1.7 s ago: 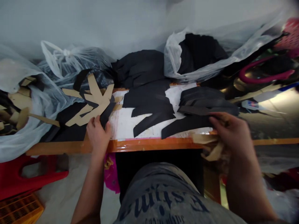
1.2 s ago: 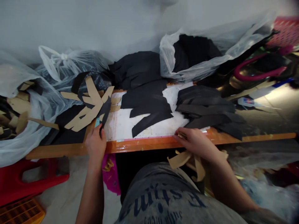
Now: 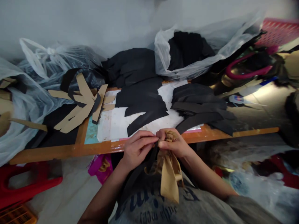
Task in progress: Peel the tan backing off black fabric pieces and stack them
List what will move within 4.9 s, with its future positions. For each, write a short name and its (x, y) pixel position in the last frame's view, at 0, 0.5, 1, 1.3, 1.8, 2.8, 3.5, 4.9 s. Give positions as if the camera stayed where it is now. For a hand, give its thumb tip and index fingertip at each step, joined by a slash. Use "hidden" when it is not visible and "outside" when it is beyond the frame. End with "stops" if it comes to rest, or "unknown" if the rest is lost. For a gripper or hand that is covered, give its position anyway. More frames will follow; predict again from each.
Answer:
bunch of tan backing strips: (169, 168) (204, 147) (158, 161) (162, 169) (183, 139) (191, 148) (185, 151) (172, 149)
black strip with tan backing: (146, 159) (100, 153) (114, 144) (120, 147) (107, 134) (165, 129) (158, 130) (149, 127)
curved black fabric piece: (142, 121) (142, 121) (142, 121) (142, 121) (142, 121) (151, 127) (144, 127) (149, 129)
left hand: (152, 142)/(160, 139) (99, 138)/(90, 139) (105, 143)/(95, 148) (104, 144)/(95, 146) (87, 137)/(70, 134) (143, 134)/(143, 122) (136, 135)/(133, 130) (137, 133)/(132, 125)
right hand: (158, 143)/(164, 144) (203, 115)/(200, 122) (150, 129)/(154, 133) (142, 134)/(140, 149) (182, 115)/(178, 117) (187, 122)/(189, 123) (184, 125)/(185, 127) (169, 128)/(174, 130)

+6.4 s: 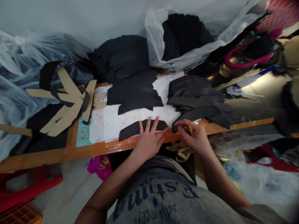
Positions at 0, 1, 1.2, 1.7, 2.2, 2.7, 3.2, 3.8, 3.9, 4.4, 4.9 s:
bunch of tan backing strips: (183, 148) (222, 136) (184, 148) (147, 149) (173, 141) (188, 146) (164, 160) (183, 151) (182, 152) (165, 158) (161, 152)
black strip with tan backing: (143, 127) (198, 118) (198, 120) (198, 120) hidden hidden hidden hidden hidden hidden hidden
curved black fabric piece: (143, 128) (198, 119) (198, 121) (198, 121) hidden hidden hidden hidden hidden hidden hidden
black strip with tan backing: (89, 100) (109, 108) (120, 112) (73, 112) (147, 86) (161, 95) (137, 157) (112, 134) (105, 143) (139, 147) (133, 131)
curved black fabric piece: hidden hidden hidden hidden hidden (140, 117) (133, 128) stops
black strip with tan backing: hidden hidden hidden (122, 115) (106, 111) (97, 119) stops
left hand: (161, 138)/(167, 124) (104, 127)/(103, 125) (110, 129)/(109, 124) (105, 135)/(104, 134) (103, 118)/(99, 109) (122, 124)/(124, 117) (147, 143)/(158, 135) (86, 135)/(82, 134) (77, 134)/(74, 130) (142, 145)/(153, 138) (121, 133)/(114, 124)
right hand: (180, 127)/(177, 128) (218, 110)/(227, 104) (178, 122)/(178, 117) (129, 127)/(129, 123) (166, 116)/(167, 116) (180, 122)/(182, 121) (153, 143)/(157, 141) (184, 117)/(183, 123) (180, 120)/(181, 124) (152, 141)/(155, 144) (154, 131)/(159, 134)

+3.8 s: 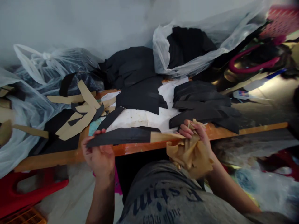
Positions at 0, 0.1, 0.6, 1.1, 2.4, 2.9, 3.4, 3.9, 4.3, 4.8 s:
bunch of tan backing strips: (191, 156) (190, 156) (174, 161) (169, 156) (176, 155) (176, 154) (181, 160) (170, 154) stops
black strip with tan backing: (125, 136) (117, 145) (150, 148) (142, 134) (140, 132) (138, 133) (140, 138) (138, 133) stops
left hand: (98, 137)/(95, 136) (91, 136)/(89, 132) (150, 148)/(160, 141) (129, 136)/(123, 127) (128, 134)/(122, 129) (121, 140)/(120, 140) (118, 146)/(120, 147) (121, 134)/(118, 136) (122, 132)/(119, 133) (123, 133)/(120, 134)
right hand: (190, 122)/(189, 127) (187, 125)/(188, 128) (160, 144)/(162, 147) (161, 135)/(166, 138) (160, 134)/(164, 132) (161, 134)/(159, 133) (163, 139)/(160, 137) (158, 132)/(157, 128) stops

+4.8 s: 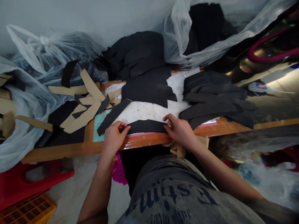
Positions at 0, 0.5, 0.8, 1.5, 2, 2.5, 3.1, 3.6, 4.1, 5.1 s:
bunch of tan backing strips: (178, 149) (187, 151) (187, 151) (202, 152) (177, 159) (176, 169) (171, 167) (170, 155) (190, 145) hidden
black strip with tan backing: (113, 116) (113, 116) (113, 116) (132, 116) (142, 136) (156, 161) (157, 153) (153, 130) (142, 151) (127, 148)
left hand: (129, 126)/(126, 128) (137, 128)/(126, 115) (139, 135)/(131, 122) (125, 124)/(124, 115) (140, 137)/(148, 128) (158, 142)/(165, 141) (155, 137)/(161, 131) (135, 134)/(137, 134) (131, 115)/(129, 112) (114, 128)/(108, 128)
right hand: (167, 126)/(164, 120) (165, 127)/(165, 123) (162, 130)/(165, 125) (191, 121)/(188, 118) (161, 139)/(166, 138) (168, 141)/(168, 141) (166, 132)/(165, 137) (174, 118)/(170, 125) (182, 124)/(181, 124) unknown

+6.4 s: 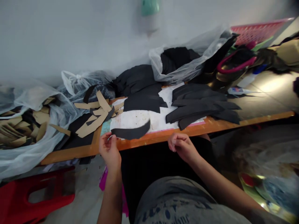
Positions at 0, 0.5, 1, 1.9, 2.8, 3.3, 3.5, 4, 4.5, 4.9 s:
black strip with tan backing: (133, 133) (133, 143) (125, 145) (148, 121) (146, 124) stops
curved black fabric piece: hidden (141, 105) (148, 124) (143, 123) stops
left hand: (115, 135)/(110, 134) (115, 129)/(109, 126) (131, 128)/(135, 122) (136, 138)/(132, 134) (130, 130)/(125, 127) (129, 129)/(126, 127) (129, 130)/(127, 127) stops
right hand: (171, 140)/(175, 148) (153, 109)/(153, 101) (163, 121)/(161, 116) (165, 113)/(172, 106) (163, 121)/(163, 113) (163, 121)/(161, 114) (163, 121)/(160, 114) (163, 121)/(159, 114) (168, 114)/(166, 110) (165, 117)/(161, 114)

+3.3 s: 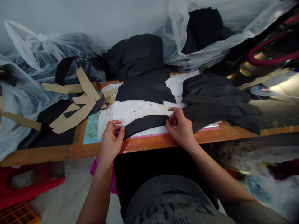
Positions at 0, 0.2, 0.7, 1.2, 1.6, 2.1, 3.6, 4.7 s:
left hand: (124, 127)/(120, 123) (124, 128)/(121, 123) (125, 130)/(122, 124) (125, 130)/(122, 125) (125, 131)/(119, 125) (124, 135)/(116, 130) (100, 141)/(98, 139) (133, 160)/(140, 159)
right hand: (169, 121)/(168, 111) (169, 121)/(166, 111) (168, 120)/(165, 111) (177, 114)/(175, 107) (172, 116)/(167, 111) (133, 133)/(130, 133) (130, 130)/(131, 132) (145, 142)/(141, 145)

